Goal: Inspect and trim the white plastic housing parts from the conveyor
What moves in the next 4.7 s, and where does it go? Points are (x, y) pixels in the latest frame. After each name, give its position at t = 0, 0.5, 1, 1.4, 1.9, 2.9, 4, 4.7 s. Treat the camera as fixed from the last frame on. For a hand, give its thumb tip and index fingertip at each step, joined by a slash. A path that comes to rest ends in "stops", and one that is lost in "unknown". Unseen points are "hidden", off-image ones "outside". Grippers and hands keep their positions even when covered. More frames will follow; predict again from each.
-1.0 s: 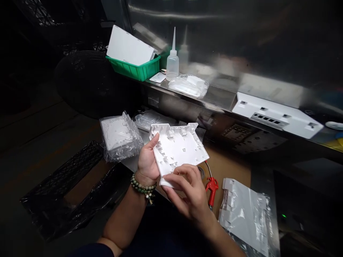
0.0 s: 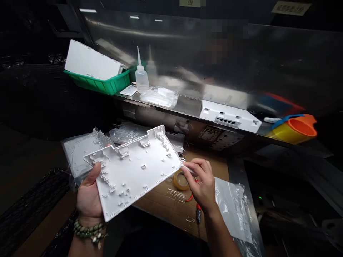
white plastic housing: (137, 173) (138, 191) (144, 191) (149, 196) (145, 191) (163, 203) (174, 198) (172, 195)
small white wipe: (185, 168) (177, 146) (171, 154) (150, 171) (148, 173) (183, 177) hidden hidden
left hand: (98, 161)/(114, 144) (97, 177)/(104, 160) (127, 177)/(134, 161) (150, 177)/(151, 165) (148, 176)/(151, 166) (147, 180)/(148, 175) (167, 158)/(166, 159) (160, 157)/(163, 157)
right hand: (186, 166)/(184, 163) (181, 146)/(178, 144) (174, 155)/(172, 153) (156, 174)/(153, 169) (156, 173)/(155, 169) (187, 193)/(178, 194) (201, 203)/(194, 199) unknown

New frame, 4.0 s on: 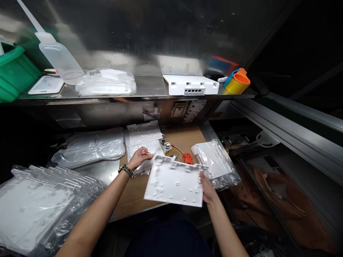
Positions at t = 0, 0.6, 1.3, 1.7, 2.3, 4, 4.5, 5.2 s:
white plastic housing: (176, 182) (174, 180) (172, 179) (186, 171) (120, 186) hidden hidden hidden
stack of bagged white housings: (43, 211) (43, 211) (43, 211) (43, 211) (43, 211) (25, 248) outside outside
clear plastic bag: (149, 153) (147, 152) (159, 167) (164, 158) (137, 198) hidden hidden hidden
left hand: (151, 152)/(150, 152) (143, 154)/(147, 153) (153, 153)/(161, 142) (162, 183)/(170, 159) (107, 237)/(102, 225) outside outside outside

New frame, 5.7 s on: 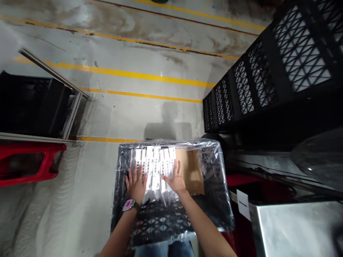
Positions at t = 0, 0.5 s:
left hand: (148, 176)/(143, 166) (154, 171)/(146, 166)

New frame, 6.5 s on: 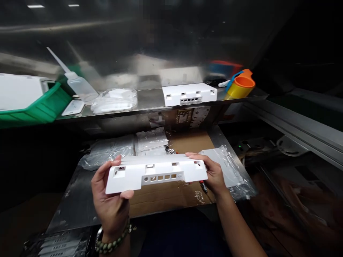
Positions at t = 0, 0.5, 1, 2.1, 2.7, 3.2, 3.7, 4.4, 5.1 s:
white plastic housing: (156, 174) (166, 169) (173, 167) (163, 161) (160, 164) (162, 162) (168, 165) (165, 168) (124, 186)
left hand: (134, 192)/(110, 163) (85, 192)/(107, 163) (122, 165)/(132, 155) (107, 186)/(131, 160) (101, 194)/(121, 165) (120, 173)/(130, 158) (140, 175)/(140, 171) (106, 177)/(130, 168) (110, 203)/(112, 193)
right hand: (193, 166)/(190, 158) (196, 168)/(194, 159) (197, 164)/(198, 156) (207, 164)/(203, 149) (206, 171)/(203, 152) (205, 168)/(200, 152) (202, 160)/(198, 151) (196, 162)/(194, 161) (172, 166)/(173, 165)

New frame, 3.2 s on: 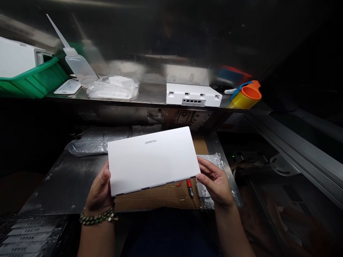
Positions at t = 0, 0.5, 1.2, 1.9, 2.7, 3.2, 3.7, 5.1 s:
white plastic housing: (153, 161) (158, 165) (155, 167) (109, 179) (106, 176) (115, 167) (125, 162) (126, 164)
small white wipe: hidden hidden hidden (166, 168) (172, 150) (166, 151) (136, 166) (137, 170)
left hand: (105, 165)/(119, 152) (127, 171)/(127, 166) (89, 167)/(117, 162) (90, 195)/(96, 184) (90, 189)/(95, 178) (97, 181)/(103, 170) (111, 175)/(108, 160) (114, 179)/(111, 163)
right hand: (196, 175)/(194, 157) (195, 165)/(192, 156) (188, 167)/(186, 165) (164, 165)/(165, 165) (168, 149)/(172, 146) (164, 149)/(165, 149) (134, 168)/(130, 165) (137, 173)/(133, 170)

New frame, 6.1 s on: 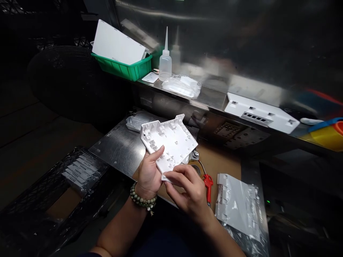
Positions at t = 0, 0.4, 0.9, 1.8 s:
white plastic housing: (169, 144) (170, 146) (162, 145) (142, 164)
small white wipe: (165, 178) (166, 179) (196, 170) (199, 164)
left hand: (164, 145)/(160, 134) (164, 145)/(159, 134) (149, 149)/(150, 139) (111, 167)/(119, 147)
right hand: (168, 181)/(165, 175) (171, 180)/(168, 176) (191, 167)/(190, 165) (202, 170)/(201, 166)

